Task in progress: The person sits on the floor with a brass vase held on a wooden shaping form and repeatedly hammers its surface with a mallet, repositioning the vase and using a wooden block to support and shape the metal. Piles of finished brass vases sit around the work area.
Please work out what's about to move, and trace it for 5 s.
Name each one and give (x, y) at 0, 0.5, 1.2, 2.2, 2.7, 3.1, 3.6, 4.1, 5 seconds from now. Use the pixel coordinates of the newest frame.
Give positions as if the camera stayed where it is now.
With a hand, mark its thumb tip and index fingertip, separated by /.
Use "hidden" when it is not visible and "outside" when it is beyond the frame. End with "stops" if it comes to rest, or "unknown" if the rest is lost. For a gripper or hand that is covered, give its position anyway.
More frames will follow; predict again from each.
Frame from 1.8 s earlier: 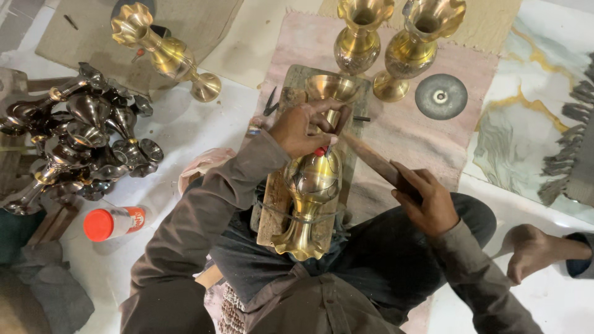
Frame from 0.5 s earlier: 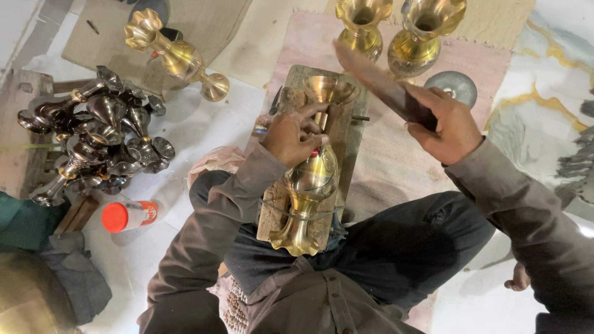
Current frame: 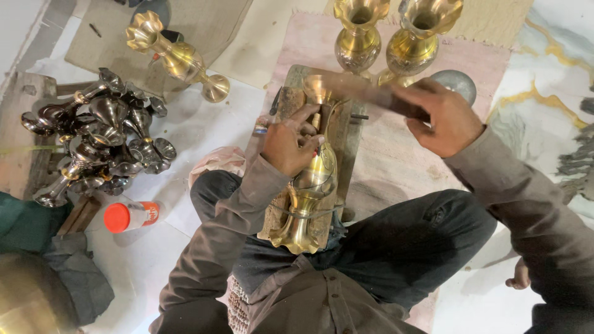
wooden mallet stick: (381, 96) (380, 102) (380, 103) (387, 114) (391, 115) (394, 122) (391, 125) (387, 133) (371, 183)
small metal chisel: (322, 122) (321, 124) (322, 128) (321, 137) (322, 141) (322, 146) (321, 149) (305, 161) (349, 135)
left hand: (321, 141)/(317, 105) (320, 141)/(313, 108) (322, 146)/(316, 113) (322, 152)/(316, 121) (322, 154)/(313, 123) (323, 158)/(317, 131) (322, 161)/(314, 135) (313, 156)/(303, 131) (334, 147)/(361, 121)
right hand: (411, 119)/(394, 79) (416, 118)/(387, 85) (413, 122)/(387, 88) (420, 128)/(390, 93) (420, 131)/(390, 99) (422, 134)/(391, 102) (422, 144)/(393, 112) (426, 155)/(401, 122) (382, 213)/(384, 181)

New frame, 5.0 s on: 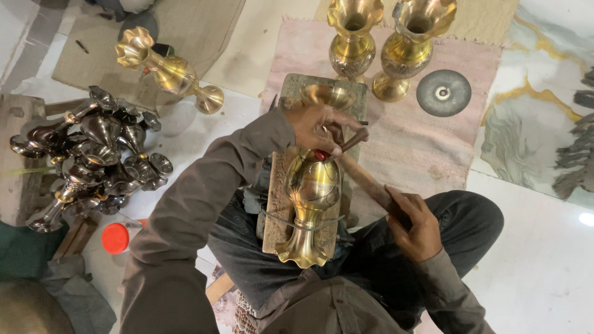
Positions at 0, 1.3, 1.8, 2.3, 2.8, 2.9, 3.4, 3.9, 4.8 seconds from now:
wooden mallet stick: (376, 190) (424, 175) (412, 168) (405, 155) (411, 143) (417, 134) (386, 125) (376, 114) (359, 108)
small metal chisel: (351, 144) (354, 155) (351, 148) (347, 144) (342, 140) (340, 138) (332, 134) (325, 134) (312, 139)
left hand: (336, 156)/(362, 128) (339, 165)/(370, 147) (336, 159)/(362, 137) (333, 158)/(353, 133) (333, 155)/(349, 126) (333, 157)/(347, 124) (323, 152)/(330, 120) (323, 151)/(320, 118) (312, 158)/(300, 128)
right hand: (388, 220)/(389, 188) (409, 206)/(425, 176) (415, 192)/(430, 158) (419, 184)/(419, 149) (418, 171)/(419, 134) (415, 168)/(420, 130) (409, 145)/(401, 108) (399, 133)/(380, 99) (393, 118)/(362, 86)

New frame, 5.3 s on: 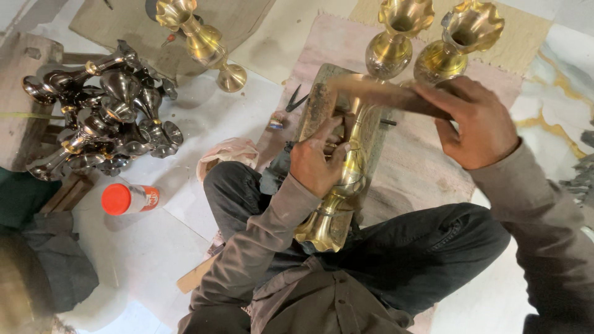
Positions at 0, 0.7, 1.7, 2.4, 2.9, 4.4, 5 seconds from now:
wooden mallet stick: (407, 99) (397, 182) (429, 198) (445, 200) (427, 191) (461, 139) (440, 125)
small metal chisel: (347, 130) (374, 146) (378, 165) (376, 164) (377, 164) (365, 143) (359, 137)
left hand: (346, 147)/(338, 117) (361, 157)/(385, 131) (362, 169)/(394, 164) (361, 168)/(394, 159) (361, 167)/(392, 158) (350, 154)/(369, 129) (352, 151)/(365, 128)
right hand: (440, 120)/(417, 84) (404, 209)/(410, 177) (424, 218)/(445, 192) (430, 215)/(456, 193) (429, 215)/(449, 193) (447, 180)/(467, 139) (433, 162)/(453, 124)

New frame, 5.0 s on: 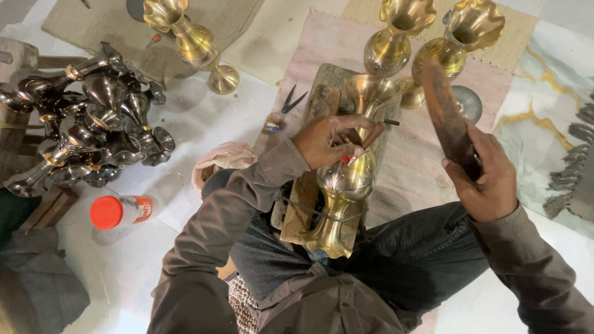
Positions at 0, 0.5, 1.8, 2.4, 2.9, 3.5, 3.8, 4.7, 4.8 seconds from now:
wooden mallet stick: (453, 125) (442, 123) (407, 96) (400, 103) (401, 99) (379, 90) (376, 97) (408, 112) (385, 106)
small metal chisel: (369, 139) (366, 140) (348, 135) (335, 141) (330, 144) (327, 149) (328, 154) stops
left hand: (363, 154)/(375, 130) (361, 152)/(367, 120) (347, 153)/(338, 123) (337, 157)/(326, 132) (336, 159)/(325, 137) (334, 165)/(322, 144) (337, 168)/(321, 146) (338, 171)/(322, 151) (337, 170)/(321, 151)
right hand: (446, 163)/(467, 124) (445, 157)/(444, 121) (435, 117)/(415, 76) (429, 112)/(385, 81) (419, 101)/(371, 85) (415, 100)/(362, 81) (412, 104)/(355, 86) (426, 116)/(370, 104) (419, 112)/(368, 97)

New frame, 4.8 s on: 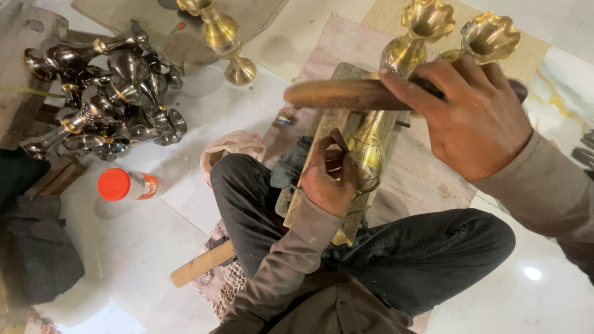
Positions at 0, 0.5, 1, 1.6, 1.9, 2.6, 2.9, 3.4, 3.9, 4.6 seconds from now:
wooden mallet stick: (404, 94) (425, 142) (415, 184) (447, 178) (465, 175) (471, 174) (472, 168) (455, 184) (445, 172) (464, 169)
small metal chisel: (341, 143) (344, 136) (389, 155) (389, 157) (392, 154) (389, 155) (387, 158) (388, 158) (383, 162) (381, 159)
left hand: (349, 156)/(336, 136) (359, 141)/(358, 117) (375, 166)/(405, 143) (374, 167)/(400, 145) (381, 167)/(408, 143) (376, 168)/(406, 140) (375, 168)/(405, 143) (374, 170)/(400, 145) (368, 170)/(393, 146) (367, 166)/(389, 145)
right hand: (436, 102)/(389, 84) (451, 163)/(435, 129) (422, 210)/(431, 179) (456, 207)/(469, 174) (450, 201)/(472, 166) (451, 201)/(478, 169) (450, 195)/(479, 168) (449, 199)/(464, 166) (455, 196)/(473, 165) (447, 189)/(479, 160)

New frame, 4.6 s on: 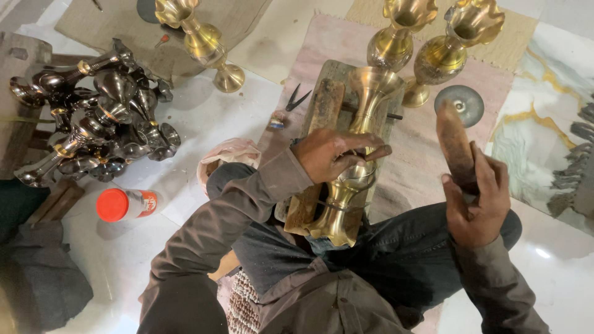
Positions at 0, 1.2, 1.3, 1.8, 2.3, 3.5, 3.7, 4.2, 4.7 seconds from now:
wooden mallet stick: (459, 158) (450, 158) (464, 145) (448, 150) (417, 149) (413, 142) (406, 142) (421, 153) (413, 172)
small metal chisel: (374, 155) (366, 158) (363, 159) (364, 159) (357, 160) (344, 160) (343, 160) (336, 164) (321, 110)
left hand: (360, 164)/(381, 141) (355, 166)/(371, 143) (354, 168)/(371, 145) (354, 165)/(370, 144) (348, 167)/(357, 150) (339, 168)/(348, 151) (337, 168)/(344, 148) (338, 168)/(338, 148) (326, 115)/(313, 96)
right hand: (444, 179)/(474, 148) (445, 174)/(463, 140) (450, 169)/(473, 137) (445, 174)/(441, 142) (445, 168)/(432, 132) (434, 163)/(412, 127) (433, 168)/(409, 127) (443, 179)/(419, 140) (397, 185)/(398, 171)

